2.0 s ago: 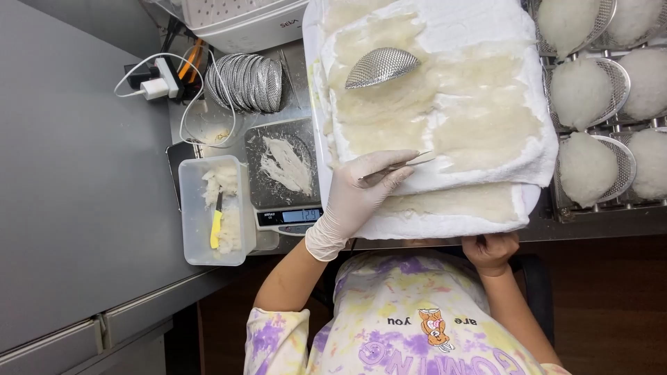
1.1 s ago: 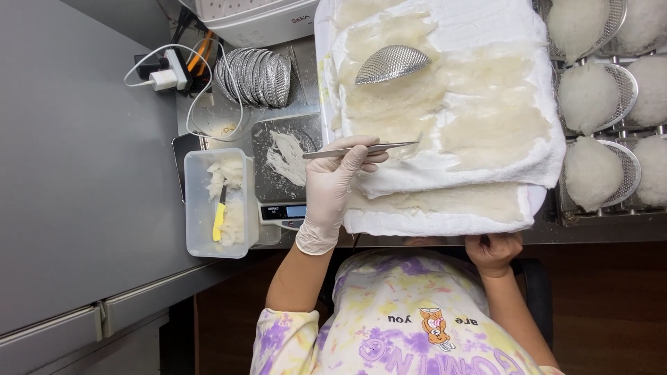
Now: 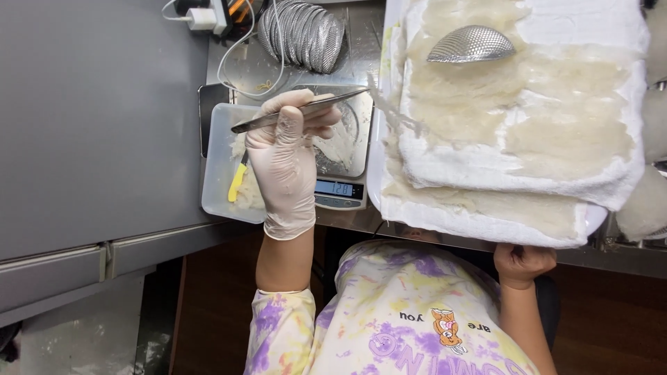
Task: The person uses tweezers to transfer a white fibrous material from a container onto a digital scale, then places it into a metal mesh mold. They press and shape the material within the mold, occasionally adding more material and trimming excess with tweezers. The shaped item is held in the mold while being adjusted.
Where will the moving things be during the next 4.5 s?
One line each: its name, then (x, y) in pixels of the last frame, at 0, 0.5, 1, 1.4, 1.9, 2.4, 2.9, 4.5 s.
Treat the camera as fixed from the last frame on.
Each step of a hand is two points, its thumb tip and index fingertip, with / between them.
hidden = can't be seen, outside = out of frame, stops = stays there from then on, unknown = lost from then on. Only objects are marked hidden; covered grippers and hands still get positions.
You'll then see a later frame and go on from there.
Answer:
metal tweezers: (300, 109) (239, 154) (223, 127) (203, 100) (234, 97) (289, 150) (282, 171) (414, 153)
thin white fiber strand: (390, 108) (299, 133) (285, 114) (273, 90) (304, 116) (307, 128) stops
left hand: (291, 109)/(308, 99) (228, 154)/(242, 143) (214, 124)/(227, 113) (199, 93)/(212, 85) (230, 94)/(243, 91) (294, 153)/(300, 150) (288, 171)/(290, 160) (429, 144)/(449, 140)
right hand: (518, 232)/(516, 228) (523, 227)/(520, 225) (523, 223)/(519, 220) (522, 221)/(524, 214) (519, 221)/(524, 213) (520, 224)/(522, 225) (528, 222)/(525, 246) outside

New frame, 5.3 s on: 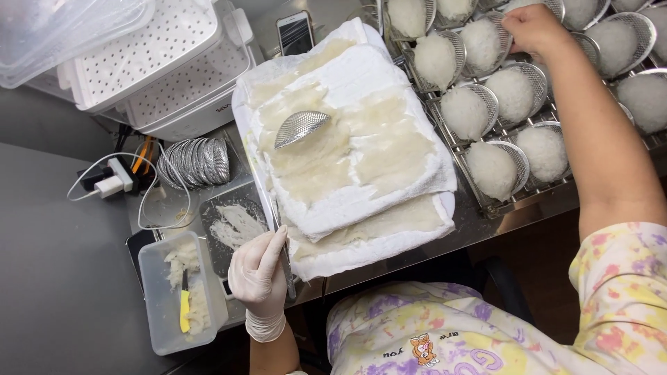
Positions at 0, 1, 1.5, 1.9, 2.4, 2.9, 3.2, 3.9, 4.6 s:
metal tweezers: (281, 246) (327, 208) (334, 198) stops
metal mesh mold with white fiber mound: (532, 15) (517, 33) (479, 115) (439, 202) (319, 312) (291, 309) (270, 305) (229, 297) (238, 300)
wide bunch of white fibers: (243, 222) (243, 222) (243, 222) (243, 222) (253, 220) (240, 230) (190, 255) (175, 336) (222, 309)
left hand: (273, 240)/(282, 230) (306, 204)/(317, 203) (240, 237)/(248, 220) (214, 221)/(209, 210) (227, 212)/(225, 208) (220, 217)/(218, 209) (176, 248)/(171, 236) (156, 361)/(141, 333) (201, 301)/(190, 275)
right hand: (503, 21)/(495, 27) (531, 1)/(508, 2) unknown

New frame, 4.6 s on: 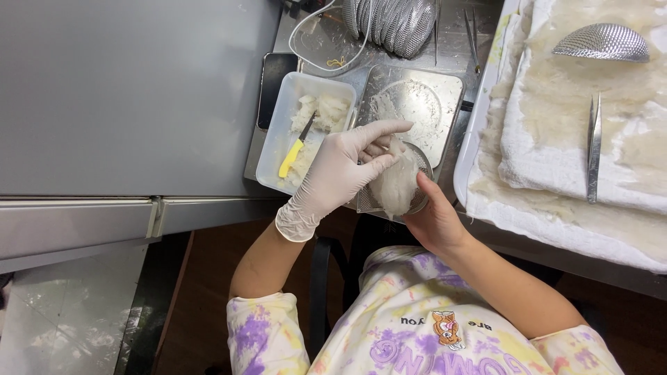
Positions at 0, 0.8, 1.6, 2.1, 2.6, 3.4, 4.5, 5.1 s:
metal mesh mold with white fiber mound: (396, 179) (398, 178) (411, 167) (412, 164) (406, 171) (403, 181) (579, 163) (539, 157)
wide bunch of white fibers: (397, 179) (398, 177) (407, 166) (410, 163) (403, 171) (403, 180) (586, 165) (543, 157)
left hand: (394, 158)/(407, 124) (394, 148)/(400, 112) (392, 154)/(400, 122) (393, 155)/(407, 126) (389, 131)/(420, 126) (406, 134)/(409, 130) (392, 144)/(407, 137) (397, 129)/(401, 135)
right hand: (421, 170)/(391, 160) (397, 180)/(392, 171) (412, 167)/(405, 151) (415, 162)/(409, 150) (414, 170)/(409, 157) (424, 171)/(403, 160) (640, 170)/(600, 116) (593, 158)/(561, 123)

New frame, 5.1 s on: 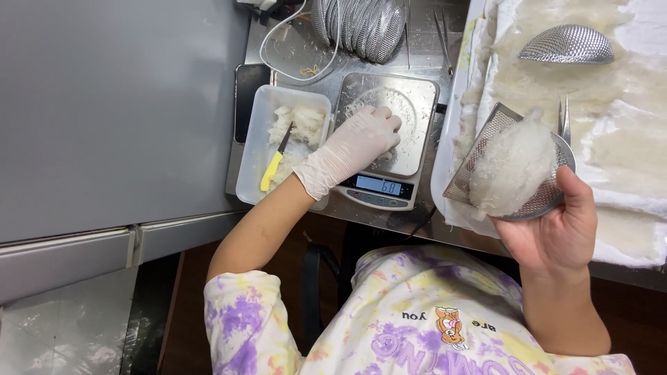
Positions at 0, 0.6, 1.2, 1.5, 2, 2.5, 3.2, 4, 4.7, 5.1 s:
metal mesh mold with white fiber mound: (513, 167) (498, 156) (478, 146) (478, 144) (462, 146) (450, 154) (443, 168) (442, 169) (451, 160) (455, 159)
wide bunch of white fibers: (517, 167) (500, 155) (481, 143) (481, 142) (465, 146) (455, 151) (450, 170) (448, 169) (456, 160) (458, 159)
small bunch of white fibers: (384, 146) (373, 119) (374, 99) (375, 101) (365, 117) (426, 182) (429, 179) (428, 175) (434, 162) (438, 161)
left hand: (376, 137)/(380, 142) (387, 104)/(401, 82) (381, 82)/(386, 62) (382, 84)/(384, 63) (387, 104)/(389, 77) (430, 187)/(442, 163) (450, 155)/(459, 128) (445, 138)/(463, 120) (437, 196)/(440, 168) (428, 186)/(442, 164)
right hand: (563, 169)/(533, 130) (544, 154)/(512, 123) (531, 133)/(489, 110) (529, 134)/(487, 111) (510, 130)/(469, 110) (490, 138)/(450, 118) (487, 148)/(446, 133) (480, 153)/(444, 135) (478, 155)/(453, 131) (480, 155)/(457, 130)

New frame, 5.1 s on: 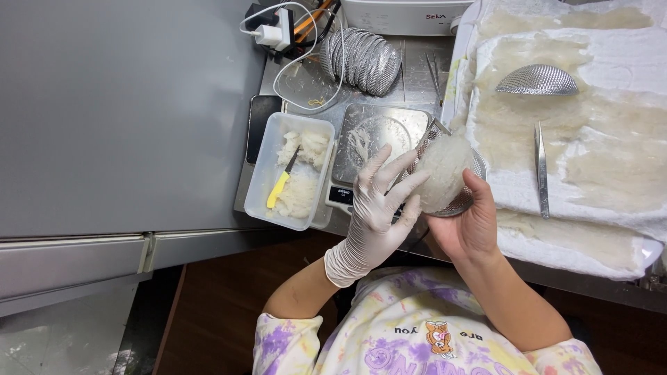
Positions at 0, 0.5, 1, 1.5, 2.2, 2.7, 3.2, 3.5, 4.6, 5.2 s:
metal mesh mold with white fiber mound: (444, 173) (444, 172) (438, 174) (436, 178) (433, 179) (434, 178) (438, 176) (423, 196) (416, 202) (433, 186)
wide bunch of white fibers: (447, 173) (446, 172) (441, 174) (439, 178) (436, 179) (437, 178) (440, 177) (424, 195) (417, 200) (435, 186)
small bunch of white fibers: (428, 173) (426, 174) (421, 176) (418, 180) (416, 180) (417, 180) (422, 178) (405, 195) (399, 199) (416, 187)
left hand: (419, 194)/(429, 172) (429, 197)/(427, 191) (417, 186)/(413, 184) (412, 186)/(413, 178) (415, 189)/(409, 179) (417, 189)/(410, 184) (407, 195)/(413, 179) (404, 177)/(415, 160) (402, 171)/(401, 162) (407, 218)/(413, 204)
right hand: (465, 168)/(445, 148) (467, 167)/(447, 146) (460, 170)/(441, 151) (454, 174)/(438, 158) (453, 175)/(436, 161) (454, 175)/(437, 160) (459, 172)/(441, 156) (445, 184)/(424, 172) (436, 190)/(416, 180) (451, 184)/(433, 170)

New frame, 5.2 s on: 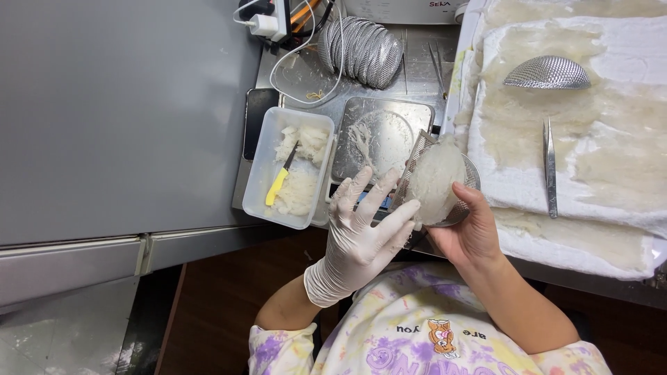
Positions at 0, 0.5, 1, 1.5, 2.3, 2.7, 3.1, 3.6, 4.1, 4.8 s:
metal mesh mold with white fiber mound: (438, 182) (440, 180) (442, 181) (438, 182) (438, 184) (437, 183) (441, 184) (442, 184) (450, 176) (452, 175)
wide bunch of white fibers: (440, 182) (442, 180) (444, 181) (440, 182) (440, 184) (440, 183) (443, 184) (444, 184) (451, 176) (453, 175)
small bunch of white fibers: (421, 184) (423, 183) (424, 184) (421, 186) (422, 186) (422, 185) (424, 186) (426, 185) (431, 179) (434, 178)
left hand: (412, 217)/(419, 203) (410, 215)/(422, 202) (412, 206)/(419, 197) (414, 193)/(411, 190) (419, 189)/(418, 183) (417, 185)/(414, 182) (406, 192)/(418, 187) (406, 197)/(428, 187) (405, 218)/(429, 210) (406, 216)/(425, 203)
right hand: (457, 180)/(438, 165) (459, 179)/(440, 162) (460, 179)/(444, 160) (456, 184)/(439, 166) (454, 183)/(438, 164) (453, 183)/(438, 164) (454, 182)/(437, 162) (457, 182)/(442, 163) (469, 177)/(447, 160) (473, 175)/(453, 157)

